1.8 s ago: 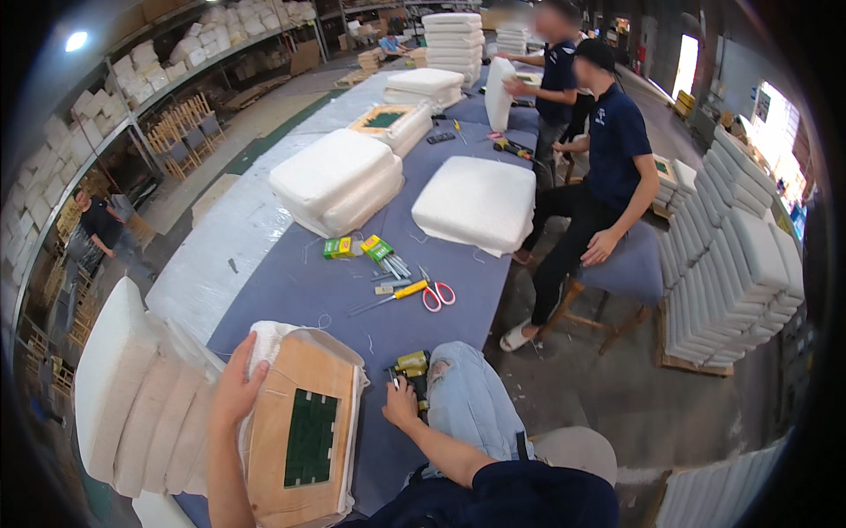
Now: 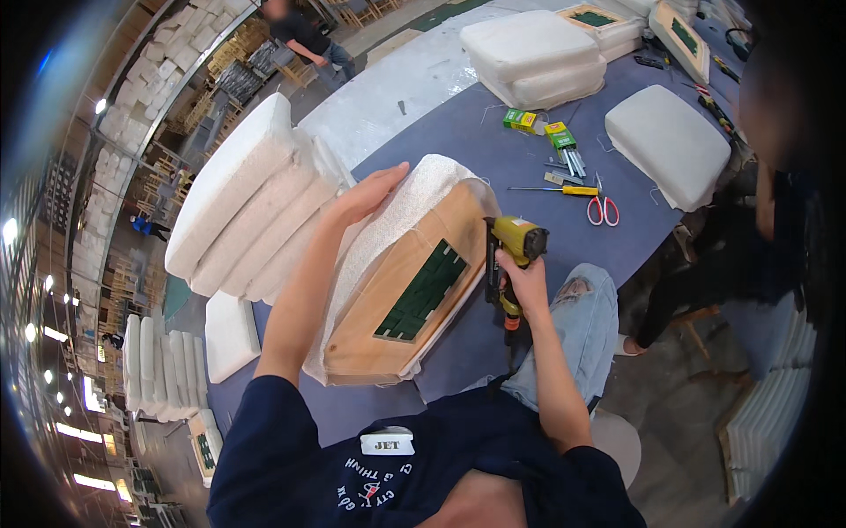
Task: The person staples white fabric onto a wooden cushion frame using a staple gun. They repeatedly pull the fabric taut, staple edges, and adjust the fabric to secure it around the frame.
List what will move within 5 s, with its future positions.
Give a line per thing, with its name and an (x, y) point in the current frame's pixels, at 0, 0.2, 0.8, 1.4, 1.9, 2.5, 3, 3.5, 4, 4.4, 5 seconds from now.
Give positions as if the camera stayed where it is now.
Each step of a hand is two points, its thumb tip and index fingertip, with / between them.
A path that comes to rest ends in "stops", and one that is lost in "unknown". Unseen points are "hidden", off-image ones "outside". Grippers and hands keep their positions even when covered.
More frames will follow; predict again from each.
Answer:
wooden cushion frame with white fabric: (407, 280) (405, 279) (407, 275) (408, 273) (398, 271) (400, 277) (406, 274) (411, 275) (429, 248) (422, 250) (429, 253)
yellow and black staple gun: (513, 253) (472, 253) (474, 244) (480, 221) (473, 246) (459, 259) (471, 240) (457, 255) (484, 279) (462, 265) (498, 222)
left hand: (409, 167)/(414, 177) (414, 164)/(416, 177) (435, 191)/(424, 160) (429, 207)/(435, 160) (417, 185)/(406, 158) (419, 200)/(409, 170) (416, 224)/(426, 172) (419, 242)/(428, 168) (461, 164)/(443, 138) (422, 160)/(419, 161) (443, 199)/(447, 156)
right hand: (497, 257)/(506, 254) (461, 269)/(468, 252) (462, 262)/(464, 243) (465, 237)/(472, 216) (457, 268)/(462, 248) (448, 277)/(448, 244) (455, 255)/(457, 238) (450, 272)/(461, 241) (465, 299)/(476, 252) (450, 286)/(454, 235) (481, 237)/(484, 225)

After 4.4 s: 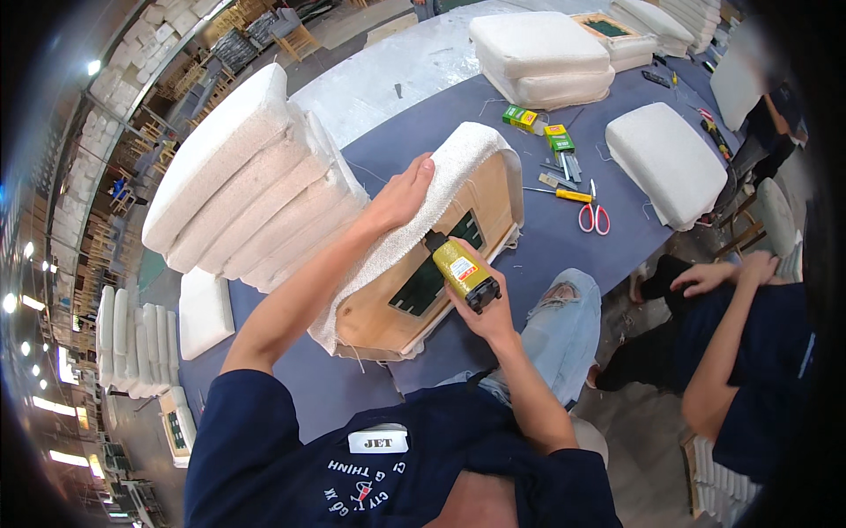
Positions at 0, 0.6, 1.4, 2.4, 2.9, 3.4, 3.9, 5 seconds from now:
yellow and black staple gun: (461, 271) (504, 230) (468, 272) (472, 259) (457, 283) (431, 293) (452, 280) (442, 288)
left hand: (431, 160)/(424, 159) (449, 203)/(458, 160) (404, 182)/(401, 177) (416, 235)/(435, 182) (408, 248)/(425, 184) (378, 209)/(382, 194) (392, 243)/(400, 200) (393, 269)/(405, 201)
right hand: (448, 290)/(457, 240) (484, 245)/(487, 232) (449, 293)/(456, 251) (454, 277)/(460, 246) (444, 300)/(450, 259) (426, 306)/(425, 262) (439, 302)/(444, 254) (426, 309)/(435, 267)

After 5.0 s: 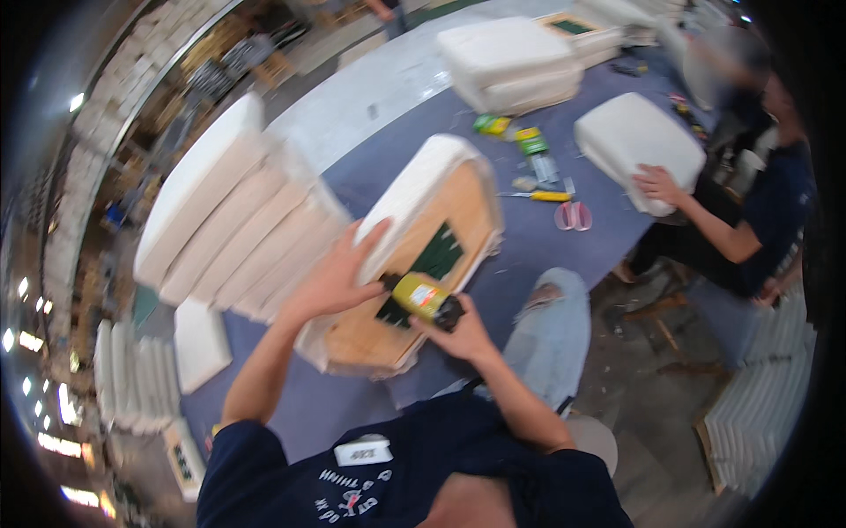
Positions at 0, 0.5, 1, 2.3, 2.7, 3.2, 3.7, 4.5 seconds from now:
wooden cushion frame with white fabric: (403, 260) (408, 270) (363, 268) (356, 261) (360, 248) (367, 245) (366, 258) (378, 268)
yellow and black staple gun: (424, 300) (465, 308) (453, 296) stops
left hand: (378, 286)/(383, 221) (454, 172)/(459, 156) (348, 158)/(347, 150) (338, 160)/(336, 159) (329, 167)/(327, 165) (331, 170)/(331, 164) (341, 165)/(339, 156) (379, 151)/(371, 141)
right hand: (413, 322)/(418, 281) (452, 315)/(476, 277) (469, 296)/(483, 273) (528, 225)/(529, 225) (551, 183)/(562, 180) (554, 185)/(561, 186) (470, 287)/(474, 286) (472, 290)/(488, 296)

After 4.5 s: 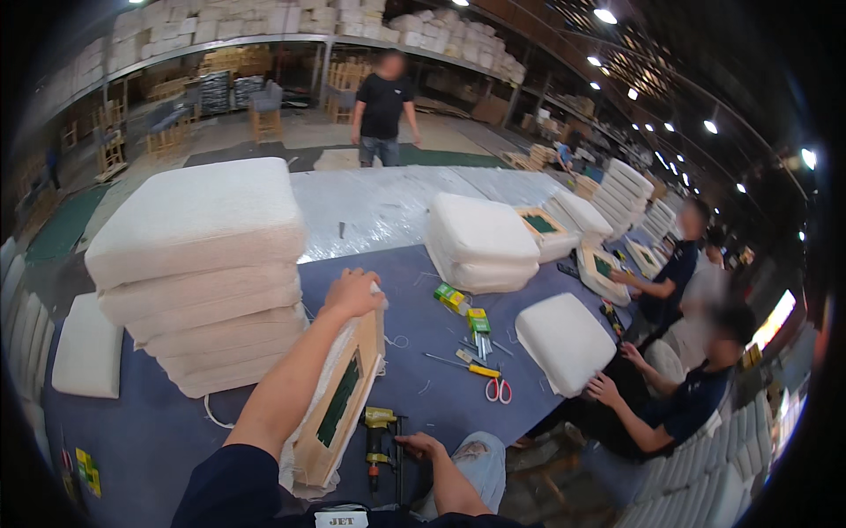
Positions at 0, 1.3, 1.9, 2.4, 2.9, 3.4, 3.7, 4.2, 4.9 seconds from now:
wooden cushion frame with white fabric: (336, 396) (331, 393) (324, 392) (337, 394) (381, 413) (377, 413) (361, 404) (359, 389) (379, 392)
yellow and black staple gun: (382, 438) (403, 409) (391, 393) (410, 429) (418, 429) (418, 447) (429, 458) (387, 452) (404, 435)
left hand: (379, 296)/(373, 281) (375, 286)/(368, 273) (353, 290)/(350, 276) (385, 290)/(378, 278) (450, 332)/(449, 316) (445, 330)/(444, 315) (424, 314)/(422, 287) (341, 339)/(336, 351) (369, 377)/(365, 343)
right hand: (393, 434)/(409, 442) (409, 428)/(420, 430) (390, 415)/(396, 407) (412, 424)/(421, 415) (395, 444)/(406, 418) (396, 461)/(419, 427) (406, 452)/(417, 445) (365, 460)/(375, 421) (386, 455)/(390, 422)

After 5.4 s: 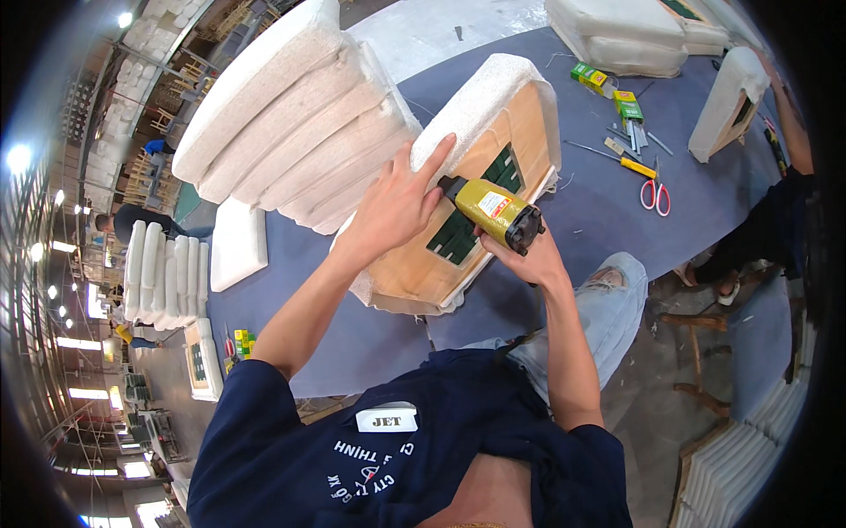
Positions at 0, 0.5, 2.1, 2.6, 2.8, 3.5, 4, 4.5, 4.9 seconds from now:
wooden cushion frame with white fabric: (456, 185) (456, 189) (448, 190) (452, 192) (458, 186) (442, 192) (445, 194) (446, 196) (439, 194)
yellow and black staple gun: (492, 213) (481, 246) (469, 279) (484, 264) (469, 267) (445, 285) (444, 288) (438, 302) (437, 303)
left hand: (429, 194)/(448, 139) (417, 191)/(421, 135) (388, 188)/(392, 180) (417, 232)/(408, 181) (410, 238)/(415, 182) (365, 204)/(380, 183) (391, 245)/(387, 200) (383, 265)/(397, 207) (385, 272)/(393, 210)
right hand: (477, 246)/(479, 200) (471, 271)/(470, 215) (455, 301)/(448, 243) (467, 291)/(468, 242) (455, 290)/(451, 233) (432, 306)/(426, 251) (432, 305)/(429, 250) (426, 314)/(417, 257) (432, 318)/(420, 265)

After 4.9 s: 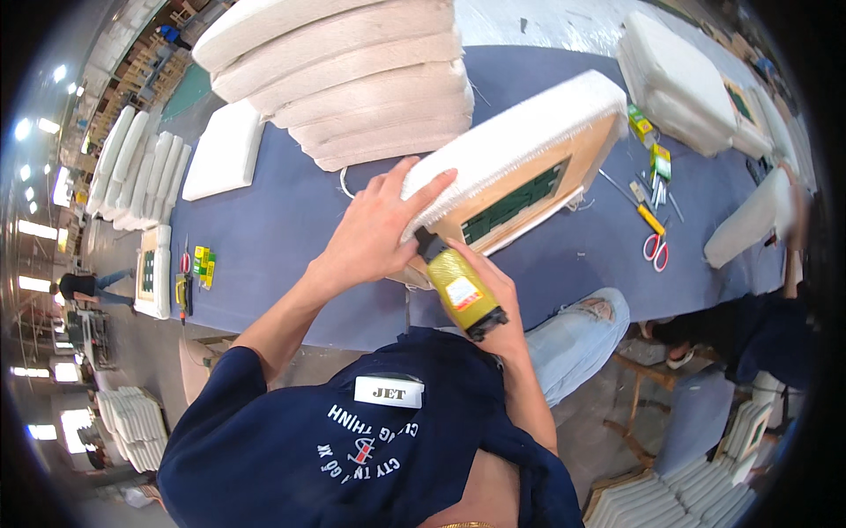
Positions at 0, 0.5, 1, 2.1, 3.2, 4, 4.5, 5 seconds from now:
wooden cushion frame with white fabric: (502, 178) (523, 203) (530, 188) (517, 196) (506, 189) (506, 189) (483, 197) (410, 226)
yellow and black staple gun: (459, 286) (572, 258) (543, 263) (545, 261) (545, 261) (545, 261) (564, 251) (597, 254)
left hand: (412, 237)/(450, 175) (443, 283)/(435, 201) (441, 253)/(442, 181) (613, 123)/(625, 99) (585, 98)/(592, 73) (588, 106)/(596, 81) (504, 80)/(513, 50) (207, 219)/(210, 186)
right hand: (449, 301)/(456, 243) (562, 251)/(590, 243) (558, 270)/(567, 253) (593, 338)/(597, 326) (598, 360)/(596, 352) (554, 303)/(555, 288) (535, 291)/(535, 274) (504, 184)/(483, 166)

